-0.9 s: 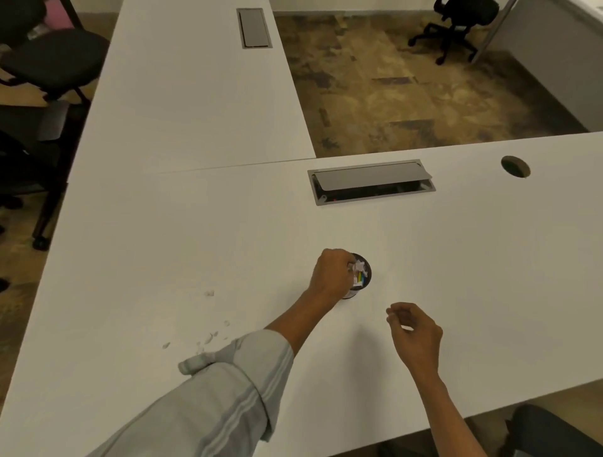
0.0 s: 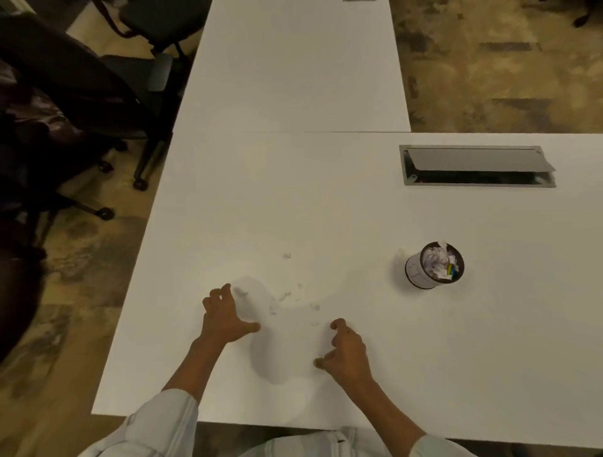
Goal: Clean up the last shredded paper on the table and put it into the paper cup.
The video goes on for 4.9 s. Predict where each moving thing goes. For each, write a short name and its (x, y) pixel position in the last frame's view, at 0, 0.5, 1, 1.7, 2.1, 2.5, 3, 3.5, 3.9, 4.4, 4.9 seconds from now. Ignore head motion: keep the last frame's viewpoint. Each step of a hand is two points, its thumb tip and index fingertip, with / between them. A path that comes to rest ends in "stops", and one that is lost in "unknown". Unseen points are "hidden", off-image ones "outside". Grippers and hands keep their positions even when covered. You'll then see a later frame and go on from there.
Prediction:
bunch of shredded white paper: (282, 299) (273, 300) (276, 294) hidden hidden hidden (450, 251) (447, 255) hidden hidden hidden
left hand: (261, 326)/(225, 287) (284, 322)/(266, 283) (271, 310)/(277, 293) (272, 332)/(272, 304) (260, 353)/(272, 340) (299, 308)/(305, 308) (439, 246)/(442, 245) (434, 254)/(436, 245) (386, 215)/(388, 206) (310, 318)/(316, 298) (319, 353)/(320, 342)
right hand: (310, 365)/(328, 329) (286, 292)/(293, 273) (284, 299)/(280, 278) (315, 301)/(293, 285) (338, 331)/(330, 327) (382, 282)/(378, 279) (456, 257)/(459, 252) (455, 258)/(452, 256) (447, 238)/(449, 236) (372, 282)/(387, 253) (339, 350)/(332, 326)

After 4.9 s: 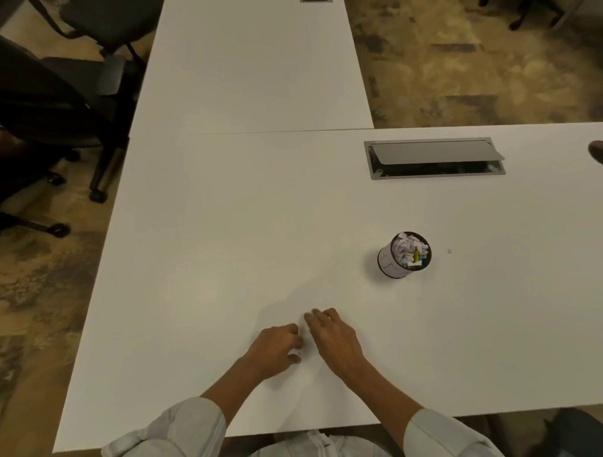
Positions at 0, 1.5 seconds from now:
left hand: (301, 354)/(301, 342) (402, 246)/(400, 239)
right hand: (320, 348)/(311, 324) (466, 249)/(468, 244)

